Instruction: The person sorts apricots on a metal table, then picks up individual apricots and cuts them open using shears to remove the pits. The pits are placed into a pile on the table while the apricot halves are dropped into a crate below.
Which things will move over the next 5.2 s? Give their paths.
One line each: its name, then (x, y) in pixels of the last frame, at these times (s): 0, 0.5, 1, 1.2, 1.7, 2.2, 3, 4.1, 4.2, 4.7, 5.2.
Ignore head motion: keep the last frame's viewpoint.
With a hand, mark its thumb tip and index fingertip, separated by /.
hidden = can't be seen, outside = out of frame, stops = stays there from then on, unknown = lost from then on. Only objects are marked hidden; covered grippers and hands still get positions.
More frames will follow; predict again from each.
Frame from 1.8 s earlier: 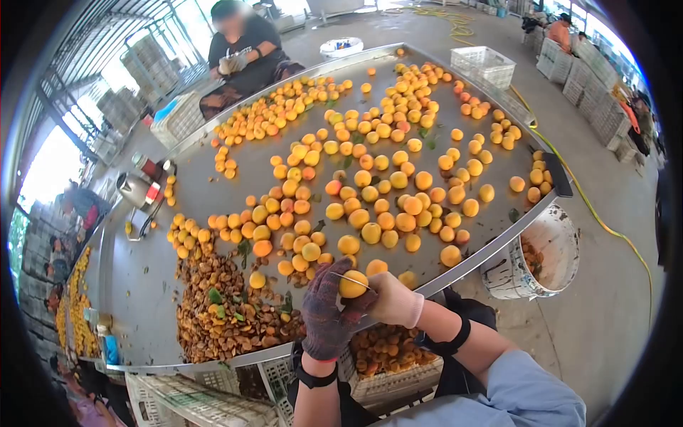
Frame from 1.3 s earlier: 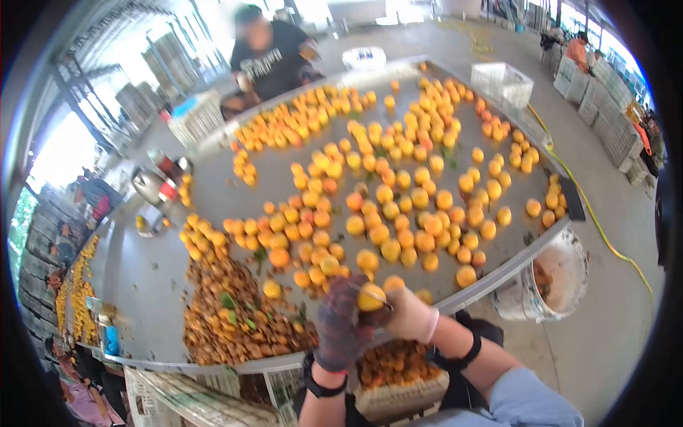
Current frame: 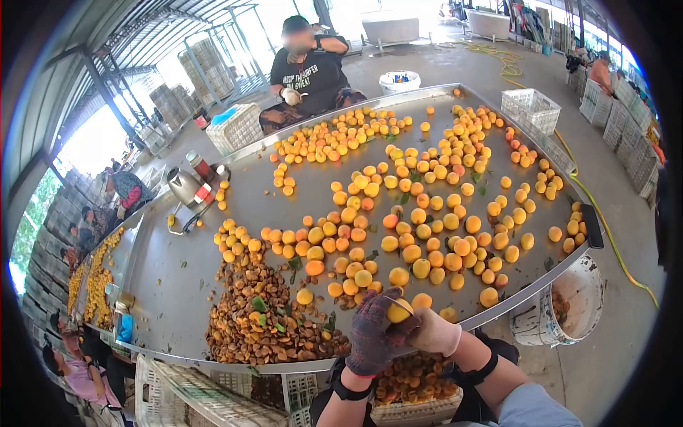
curved knife with red-tipped handle: (412, 315) (406, 321) (404, 326) (404, 328) (427, 300) (415, 302) (454, 280) (422, 309) (423, 312) (419, 321) (416, 319)
yellow-orange apricot: (399, 311) (393, 315) (389, 309) (390, 312) (403, 310) (412, 304) (425, 296) (399, 306) (399, 309) (402, 320) (406, 320)
left hand: (415, 320)/(398, 295) (416, 325)/(399, 302) (405, 318)/(383, 290) (405, 323)/(386, 294) (409, 319)/(399, 294) (410, 300)/(403, 285) (403, 316)/(416, 324) (398, 310)/(396, 300) (401, 311)/(398, 303) (398, 326)/(402, 313) (387, 312)/(403, 302)
right hand: (397, 340)/(388, 340) (390, 343)/(387, 343) (390, 330)/(388, 324) (387, 344)/(380, 338) (412, 307)/(407, 301) (406, 302)/(405, 289) (435, 285)/(426, 283) (409, 318)/(400, 299) (405, 325)/(397, 303) (408, 337)/(397, 313) (403, 327)/(393, 316)

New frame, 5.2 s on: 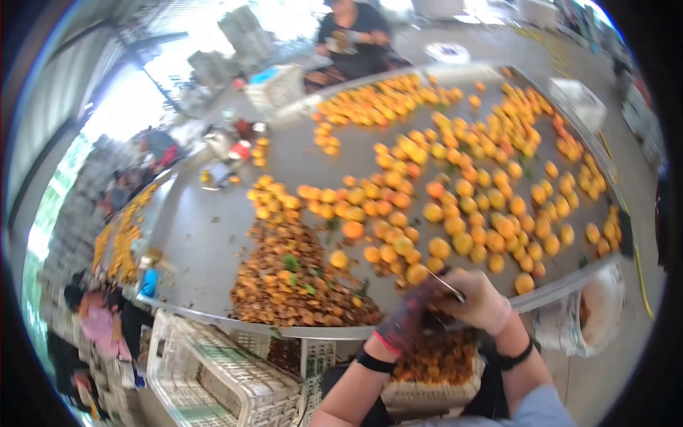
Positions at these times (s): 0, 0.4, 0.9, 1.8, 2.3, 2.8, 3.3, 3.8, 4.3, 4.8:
curved knife with red-tipped handle: (457, 295) (531, 251) (508, 244) (434, 289) (469, 273) (523, 243) (451, 277) hidden outside (514, 294)
yellow-orange apricot: (444, 295) (446, 296) (452, 310) (418, 292) (399, 282) hidden hidden hidden hidden hidden
left hand: (428, 283)/(444, 275) (433, 273)/(451, 283) (449, 279)/(460, 289) (418, 269)/(428, 266) (378, 272)/(404, 263) (246, 341)/(187, 323) outside outside outside (393, 299)/(386, 279)
right hand: (443, 302)/(434, 288) (519, 232)/(515, 217) (496, 235)/(492, 224) (424, 298)/(433, 287) (452, 275)/(459, 266) (507, 238)/(501, 230) (439, 276)/(430, 262) unknown

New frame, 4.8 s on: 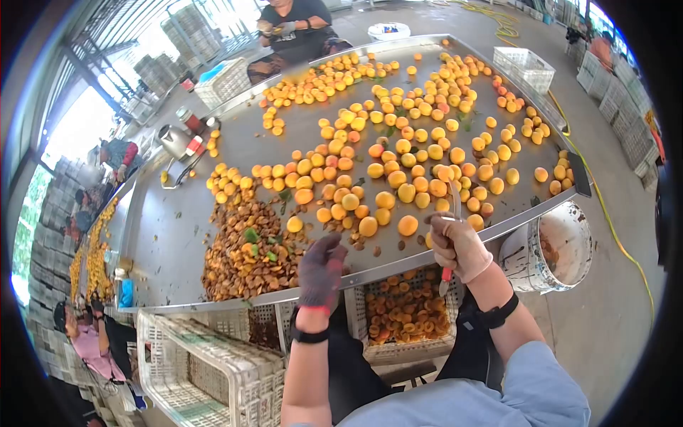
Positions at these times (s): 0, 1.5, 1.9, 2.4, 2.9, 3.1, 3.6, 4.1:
curved knife with red-tipped handle: (452, 226) (378, 243) (378, 243) (379, 246) (380, 249) (400, 237) (388, 247) (387, 247)
yellow-orange apricot: (368, 226) (348, 219) (354, 223) (364, 231) (361, 227) (348, 221) (367, 224) (362, 223)
left hand: (340, 248)/(331, 232) (345, 227)/(346, 213) (354, 231)/(354, 220) (381, 243)/(357, 217) (375, 236)/(357, 213) (360, 229)/(340, 208) (361, 228)/(358, 215) (357, 228)/(353, 216)
right hand: (436, 221)/(429, 225) (372, 252)/(365, 249) (373, 251)/(370, 249) (367, 257)/(367, 241) (379, 261)/(371, 259) (390, 252)/(379, 250) (388, 255)/(379, 251) (383, 254)/(375, 251)

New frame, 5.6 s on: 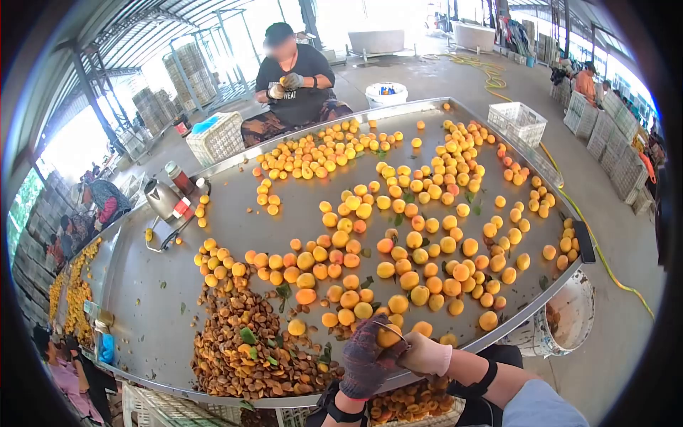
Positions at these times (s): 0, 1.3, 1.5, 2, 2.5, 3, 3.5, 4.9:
curved knife with red-tipped handle: (403, 342) (440, 327) (425, 339) (418, 346) (427, 318) (453, 301) (418, 336) (481, 282)
yellow-orange apricot: (388, 335) (380, 338) (396, 343) (406, 344) (400, 337) (387, 347) (395, 340) (403, 344)
left hand: (402, 341)/(383, 318) (379, 337)/(381, 325) (380, 334)/(392, 330) (395, 334)/(401, 334) (382, 328)/(399, 327) (380, 332)/(390, 333) (395, 340)/(405, 340) (396, 346)/(400, 332)
right hand: (385, 355)/(383, 354) (416, 345)/(409, 331) (408, 354)/(404, 326) (405, 354)/(406, 334) (411, 321)/(404, 312) (445, 302)/(432, 306) (402, 343)/(394, 332) (478, 296)/(470, 286)

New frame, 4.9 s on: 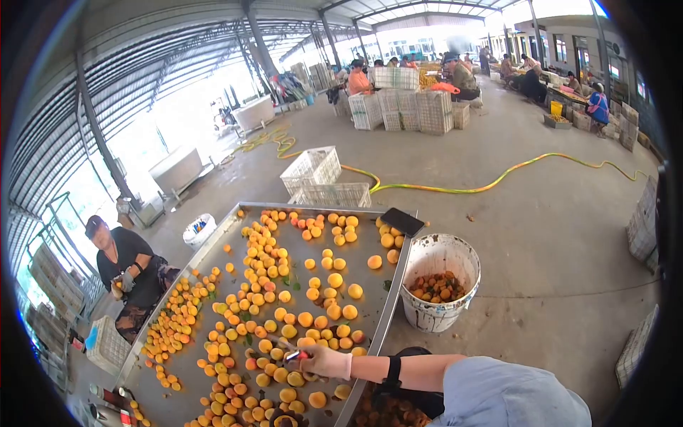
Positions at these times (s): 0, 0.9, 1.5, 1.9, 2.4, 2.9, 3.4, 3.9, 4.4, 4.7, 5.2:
curved knife with red-tipped handle: (295, 354) (294, 350) (270, 380) (241, 388) (241, 400) (247, 398) (260, 418) (283, 375) (295, 348) (295, 371) (298, 418)
yellow-orange apricot: (284, 422) (284, 422) (293, 423) outside outside outside outside outside hidden hidden hidden
orange apricot: (317, 399) (317, 399) (317, 399) (317, 399) (317, 399) (317, 399) (317, 399) (317, 399) (317, 394) (286, 398) (271, 418)
left hand: (276, 426)/(278, 416) (267, 422)/(278, 410) (265, 420)/(287, 411) (259, 426)/(283, 423) outside/(274, 426) outside outside outside/(286, 426) (322, 401)/(303, 392) (290, 403)/(276, 395) (268, 422)/(265, 413)
right hand: (297, 365)/(291, 361) (283, 346)/(284, 347) (257, 389)/(245, 381) (233, 397)/(225, 396) (230, 407)/(222, 405) (235, 391)/(230, 391) outside (275, 394)/(268, 389) (285, 356)/(282, 353) (289, 384)/(286, 382) (299, 422)/(292, 420)

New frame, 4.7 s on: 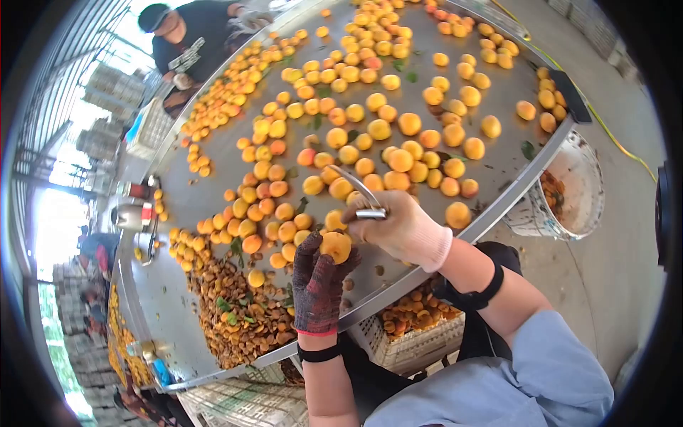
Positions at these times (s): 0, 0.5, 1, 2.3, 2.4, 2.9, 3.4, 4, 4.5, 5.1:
curved knife with red-tipped handle: (372, 210) (336, 279) (335, 277) (329, 274) (325, 275) (332, 257) (328, 267) (349, 239) (332, 277) (326, 269)
orange apricot: (335, 248) (301, 268) (303, 275) (308, 276) (308, 276) (313, 268) (306, 273) (289, 293) (304, 290) (322, 286)
left hand: (338, 260)/(322, 233) (291, 279)/(293, 252) (306, 288)/(296, 258) (330, 286)/(290, 258) (329, 289)/(293, 258) (328, 280)/(294, 254) (312, 284)/(299, 264) (271, 289)/(289, 275) (309, 290)/(330, 273) (299, 275)/(323, 268)
right hand: (353, 230)/(348, 223) (334, 287)/(326, 277) (328, 285)/(325, 278) (329, 303)/(318, 294) (327, 308)/(316, 300) (310, 279)/(309, 250) (305, 282)/(302, 259) (329, 257)/(315, 247) (321, 299)/(311, 279) (310, 282)/(304, 270)

